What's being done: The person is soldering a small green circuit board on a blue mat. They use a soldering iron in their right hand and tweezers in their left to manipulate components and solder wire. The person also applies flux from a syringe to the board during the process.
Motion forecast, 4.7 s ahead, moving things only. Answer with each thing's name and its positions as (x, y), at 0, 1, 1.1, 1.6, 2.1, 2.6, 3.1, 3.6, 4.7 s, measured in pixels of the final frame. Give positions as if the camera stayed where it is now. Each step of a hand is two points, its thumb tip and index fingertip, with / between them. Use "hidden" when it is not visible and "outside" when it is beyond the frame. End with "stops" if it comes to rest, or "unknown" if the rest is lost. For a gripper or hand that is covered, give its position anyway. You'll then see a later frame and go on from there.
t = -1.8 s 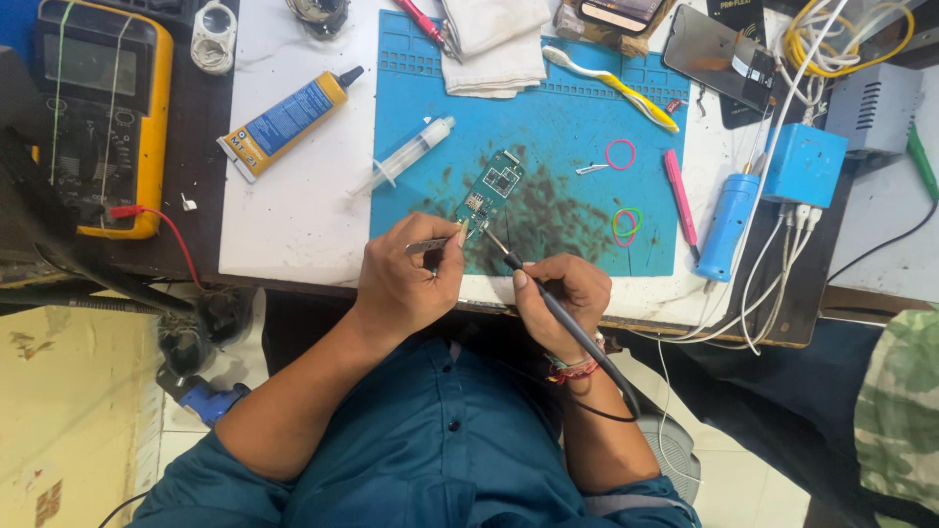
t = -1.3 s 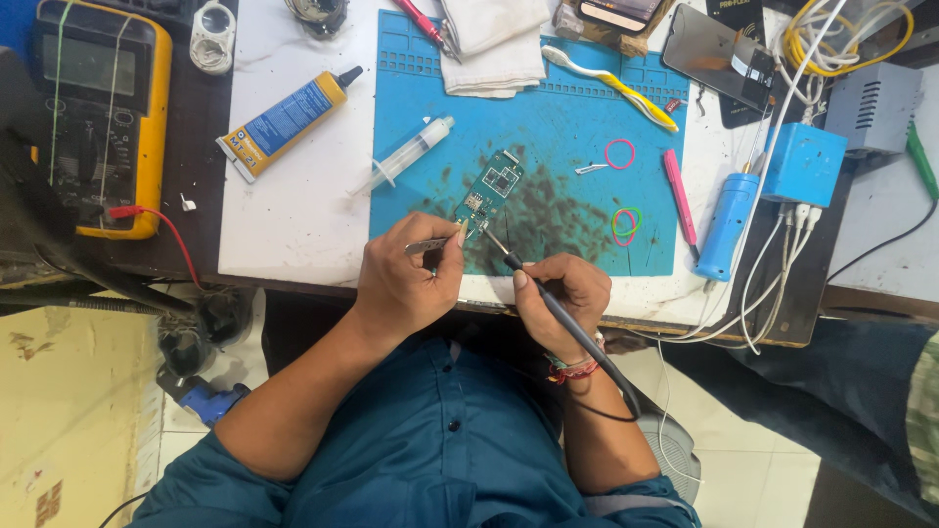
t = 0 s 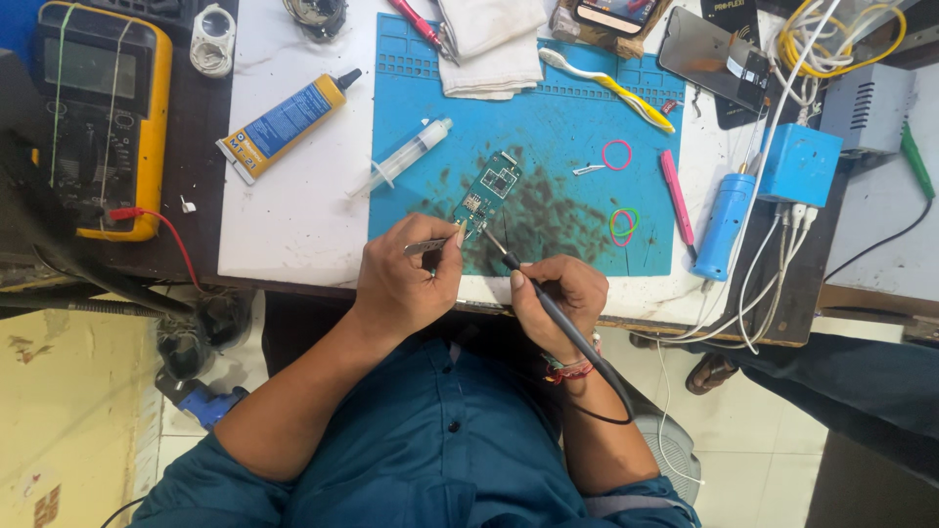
black soldering iron: (552, 308) (550, 307) (550, 307) (550, 307) (550, 307) (548, 303) (546, 302) (547, 302) (524, 265)
right hand: (518, 271)/(529, 271) (517, 267)/(529, 269) (517, 267)/(528, 269) (517, 268)/(527, 267) (517, 267)/(527, 267) (518, 264)/(527, 264) (518, 263)/(526, 263) (517, 263)/(525, 262) (499, 239)/(515, 197)

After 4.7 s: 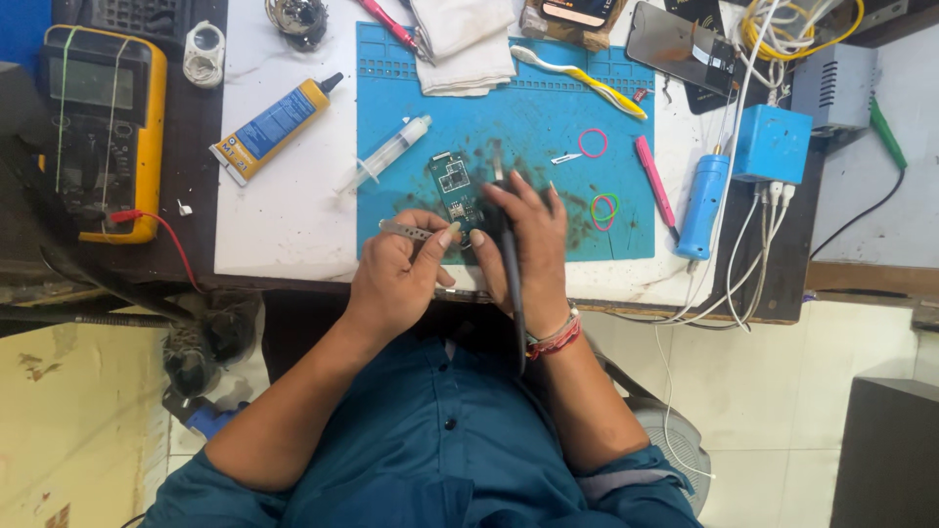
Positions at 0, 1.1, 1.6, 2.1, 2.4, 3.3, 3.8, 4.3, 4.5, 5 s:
black soldering iron: (511, 258) (524, 307) (523, 307) (524, 307) (523, 306) (522, 303) (523, 304) (525, 310) stops
metal tweezers: (414, 233) (435, 241) stops
right hand: (485, 235)/(498, 193) (499, 273)/(511, 272) (499, 272)/(511, 271) (498, 271)/(510, 271) (497, 270)/(510, 270) (496, 269)/(508, 266) (498, 268)/(510, 265) (500, 273)/(511, 272) stops

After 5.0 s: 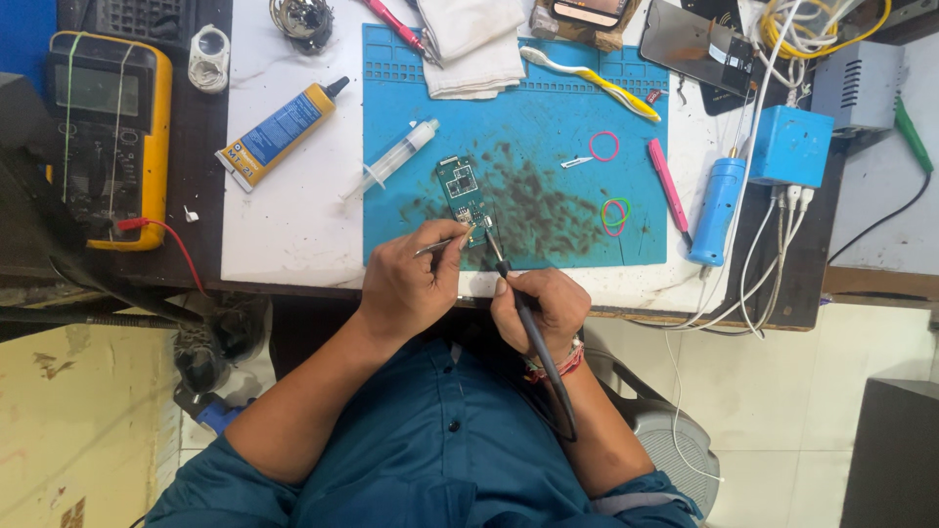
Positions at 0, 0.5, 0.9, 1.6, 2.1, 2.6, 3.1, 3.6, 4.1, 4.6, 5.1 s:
black soldering iron: (527, 317) (524, 317) (525, 318) (525, 318) (526, 318) (519, 290) (493, 260) (544, 269) (534, 304) (526, 304) (526, 304)
metal tweezers: (439, 243) (438, 245) (439, 244) (439, 244) (439, 245) (410, 231) (388, 229) (419, 235) (432, 236) stops
small green circuit board: (464, 199) (464, 199) (464, 199) (464, 199) (464, 199) (464, 199) (446, 213) stops
left hand: (464, 239)/(462, 230) (464, 238)/(461, 230) (464, 238)/(461, 230) (464, 238)/(462, 230) (464, 238)/(460, 231) (438, 230)/(431, 209) (417, 226)/(406, 193) (448, 233)/(447, 214) (457, 232)/(456, 218) stops
right hand: (502, 280)/(515, 278) (499, 281)/(511, 278) (498, 281)/(510, 277) (500, 280)/(512, 277) (501, 280)/(511, 278) (485, 258)/(506, 232) (480, 238)/(470, 206) (518, 231)/(531, 190) (502, 258)/(512, 255) (497, 262)/(508, 259) (498, 262)/(508, 261)

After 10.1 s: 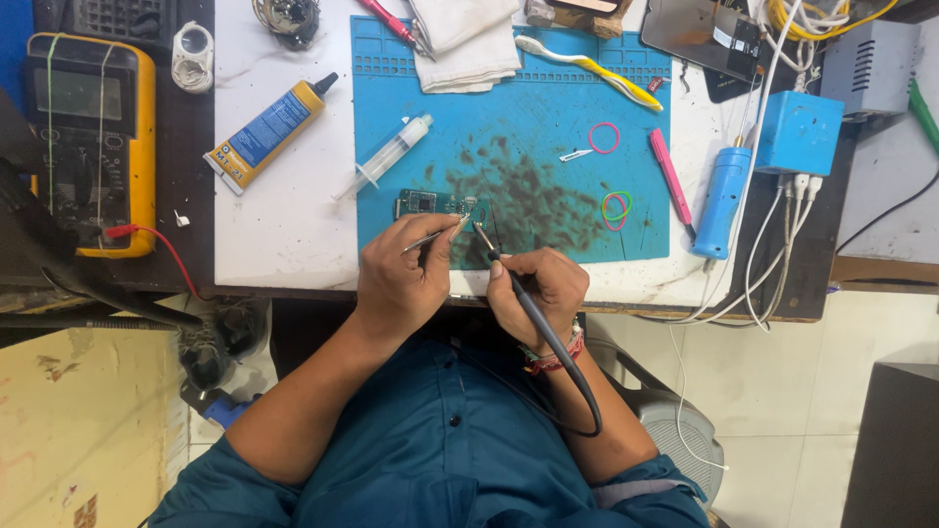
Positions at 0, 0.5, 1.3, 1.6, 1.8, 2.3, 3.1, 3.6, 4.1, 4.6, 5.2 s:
black soldering iron: (531, 305) (530, 305) (526, 288) (491, 262) (491, 266) (535, 275) (523, 320) stops
metal tweezers: (430, 236) (430, 238) (416, 231) (398, 223) (400, 226) (417, 227) (424, 234) stops
small green circuit board: (442, 208) (442, 208) (442, 208) (440, 213) (451, 203) (461, 197) stops
left hand: (455, 229)/(453, 218) (455, 230)/(453, 219) (442, 227)/(441, 213) (426, 219)/(429, 208) (430, 221)/(431, 210) (447, 224)/(443, 213) (453, 229)/(446, 224) stops
right hand: (498, 263)/(508, 263) (498, 262)/(508, 263) (494, 248)/(502, 226) (464, 242)/(477, 199) (461, 233)/(488, 204) (508, 236)/(529, 197) (499, 279)/(512, 281) (491, 279)/(504, 279) stops

